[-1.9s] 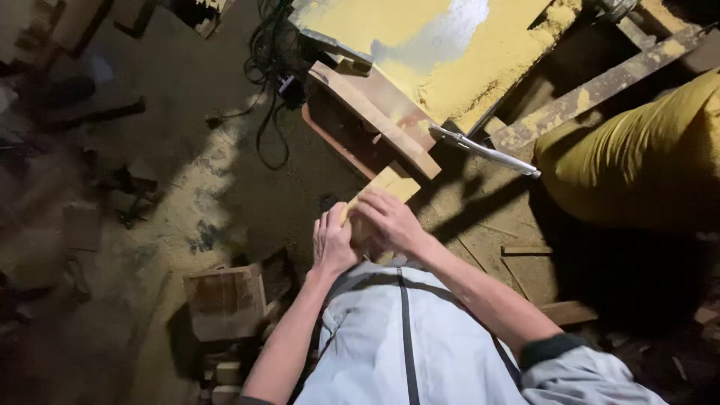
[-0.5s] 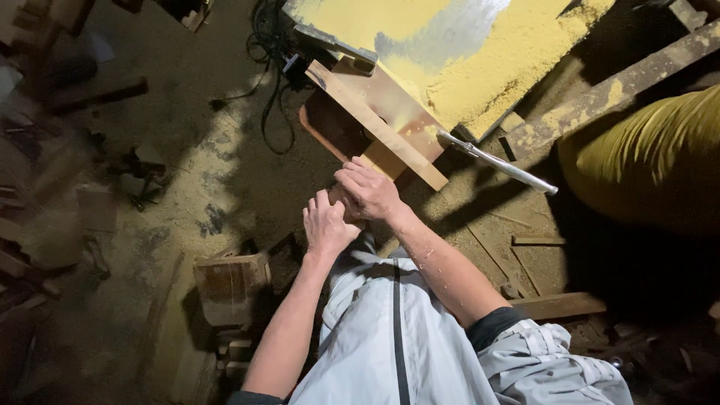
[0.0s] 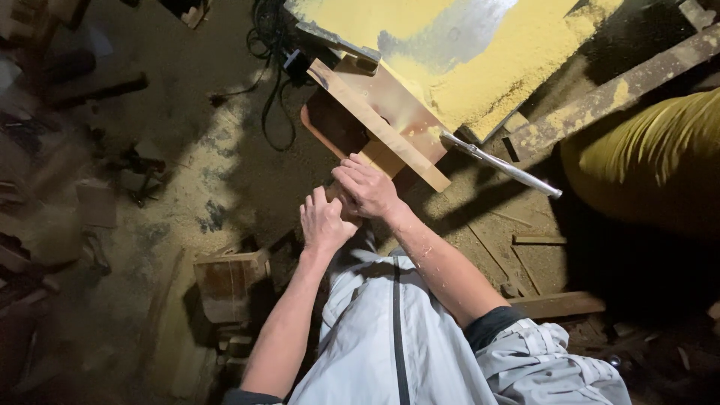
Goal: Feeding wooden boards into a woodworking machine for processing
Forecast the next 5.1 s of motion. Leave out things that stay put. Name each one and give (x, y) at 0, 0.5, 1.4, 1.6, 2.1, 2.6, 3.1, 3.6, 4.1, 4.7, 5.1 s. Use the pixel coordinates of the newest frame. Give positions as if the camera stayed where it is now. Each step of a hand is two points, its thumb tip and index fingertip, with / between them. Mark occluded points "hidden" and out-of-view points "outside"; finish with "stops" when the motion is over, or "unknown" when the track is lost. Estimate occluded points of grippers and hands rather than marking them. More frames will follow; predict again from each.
short pale wooden board: (363, 178) (361, 174) (357, 171) (356, 171) (353, 169) (351, 166) (349, 164) (346, 161) (343, 160) (341, 158) (339, 156)
left hand: (352, 215)/(336, 214) (349, 214)/(334, 213) (345, 210)/(330, 210) (344, 210)/(329, 209) (345, 207)/(327, 207) (342, 206)/(324, 205) (337, 203)/(323, 202) (336, 201)/(319, 201) (337, 200)/(317, 198) (335, 197)/(314, 196) (333, 196)/(313, 194)
right hand: (339, 192)/(334, 173) (337, 191)/(330, 172) (334, 188)/(327, 168) (333, 186)/(327, 167) (330, 184)/(323, 165) (330, 182)/(322, 164) (327, 182)/(318, 161) (326, 181)/(315, 159) (322, 179)/(314, 157) (320, 180)/(311, 155) (316, 171)/(309, 152)

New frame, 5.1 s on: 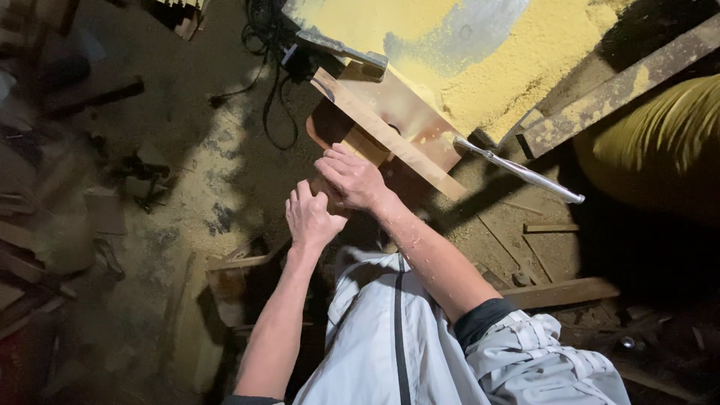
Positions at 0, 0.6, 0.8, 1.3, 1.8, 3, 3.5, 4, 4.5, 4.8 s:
short pale wooden board: (347, 166) (344, 164) (343, 164) (328, 152) (289, 259) (394, 207) (385, 200) (377, 194) (371, 188) (369, 187)
left hand: (342, 207)/(321, 206) (340, 205)/(319, 205) (340, 203)/(318, 204) (326, 197)/(305, 198) (307, 281)/(271, 248) (378, 245)/(362, 215) (378, 232)/(358, 226) (373, 228)/(350, 225) (370, 227)/(347, 220) (368, 225)/(345, 217)
right hand: (324, 184)/(316, 165) (323, 180)/(314, 162) (321, 179)/(314, 162) (305, 171)/(297, 153) (309, 296)/(312, 268) (372, 224)/(362, 199) (359, 216)/(354, 198) (349, 209)/(346, 191) (344, 205)/(342, 186) (343, 204)/(341, 185)

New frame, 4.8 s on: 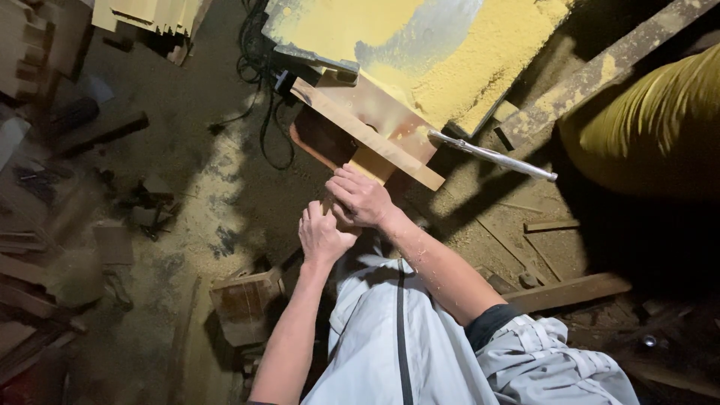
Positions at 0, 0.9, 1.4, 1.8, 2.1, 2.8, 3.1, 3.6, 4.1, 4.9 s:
short pale wooden board: (356, 186) (351, 182) (348, 179) (346, 178) (343, 177) (340, 175) (337, 173) (335, 172) stops
left hand: (358, 223)/(335, 217) (355, 222)/(331, 216) (351, 218)/(328, 214) (350, 216)/(325, 212) (347, 215)/(324, 209) (340, 212)/(319, 210) (339, 211)/(317, 209) (335, 210)/(314, 207) (333, 209)/(313, 205) (332, 207)/(310, 201)
right hand: (331, 203)/(328, 186) (326, 198)/(324, 182) (323, 197)/(320, 180) (320, 196)/(317, 178) (318, 194)/(316, 177) (314, 192)/(312, 174) (312, 190)/(311, 173) (310, 190)/(307, 171) (308, 187)/(305, 170) (304, 184)/(302, 167)

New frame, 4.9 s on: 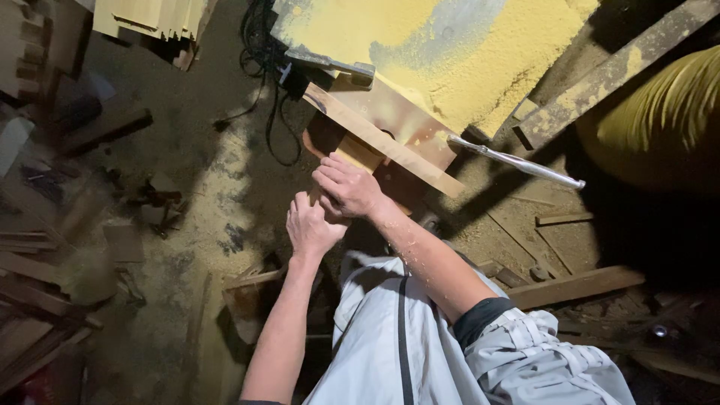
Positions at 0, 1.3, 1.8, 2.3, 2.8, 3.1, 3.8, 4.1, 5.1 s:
short pale wooden board: (343, 174) (262, 237) (330, 361) (340, 332) (138, 67) outside outside outside hidden
short yellowish wooden board: (106, 17) (106, 17) (106, 17) (106, 17) (106, 17) (106, 17) (115, 32) (190, 201) (393, 314)
left hand: (345, 215)/(324, 209) (281, 258)/(252, 234) (358, 370)/(316, 314) (351, 349)/(329, 313) (156, 113)/(111, 85) outside (132, 74)/(129, 80) (196, 244)/(193, 234) (386, 386)/(389, 388)
right hand: (318, 194)/(315, 176) (268, 299)/(266, 282) outside/(339, 371) (365, 393)/(363, 357) (254, 298)/(256, 286) (156, 228)/(185, 224) (231, 236)/(241, 229) (316, 279)/(315, 264) (444, 306)/(434, 296)

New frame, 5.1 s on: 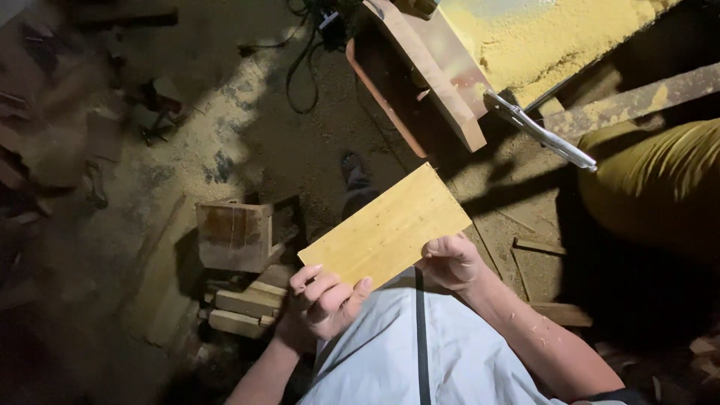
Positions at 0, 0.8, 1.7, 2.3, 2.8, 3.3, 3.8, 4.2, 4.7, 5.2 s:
short yellowish wooden board: (385, 233) (354, 215) (419, 150) (404, 140) (402, 133) (397, 131) (396, 127) (394, 125) stops
left hand: (365, 284)/(368, 284) (319, 250)/(353, 223) (386, 187)/(387, 173) (378, 179)/(374, 171) (375, 173)/(369, 167) (376, 175)/(370, 160) (374, 173)/(366, 164) (375, 172)/(365, 161) (377, 171)/(365, 158) (372, 166)/(362, 159)
right hand: (430, 250)/(422, 239) (405, 281)/(384, 270) (393, 168)/(385, 144) (381, 154)/(375, 131) (378, 146)/(373, 124) (376, 146)/(371, 126) (376, 142)/(369, 121) (373, 141)/(368, 120) (373, 139)/(366, 118) (370, 136)/(365, 115)

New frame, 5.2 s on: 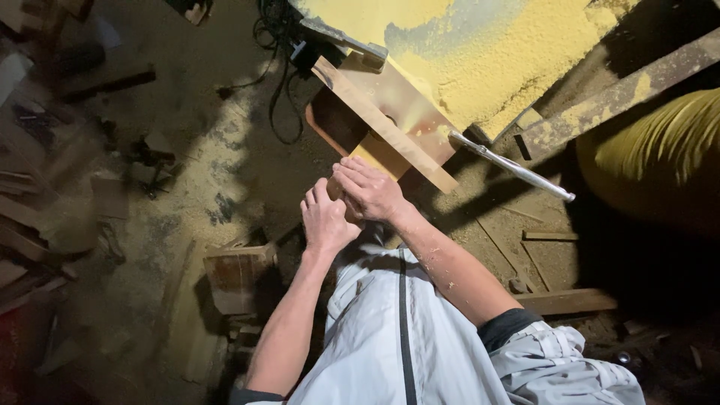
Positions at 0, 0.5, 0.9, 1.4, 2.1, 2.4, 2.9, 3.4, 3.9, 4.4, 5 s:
short yellowish wooden board: (362, 172) (360, 171) (357, 169) (354, 165) (349, 162) (347, 160) (344, 157) (342, 156) (340, 153) (338, 151) (335, 149)
left hand: (353, 216)/(343, 210) (351, 213)/(340, 207) (349, 212)/(337, 207) (349, 209)/(334, 204) (345, 207)/(332, 195) (343, 204)/(328, 197) (339, 204)/(327, 193) (337, 200)/(322, 193) (338, 199)/(322, 189) (335, 198)/(320, 185) (330, 195)/(314, 187)
right hand: (344, 192)/(335, 175) (342, 190)/(332, 171) (339, 190)/(330, 170) (337, 186)/(327, 167) (331, 184)/(322, 163) (331, 182)/(320, 161) (327, 179)/(318, 159) (324, 177)/(315, 157) (320, 175)/(313, 155) (320, 172)/(310, 153) (317, 171)/(307, 149)

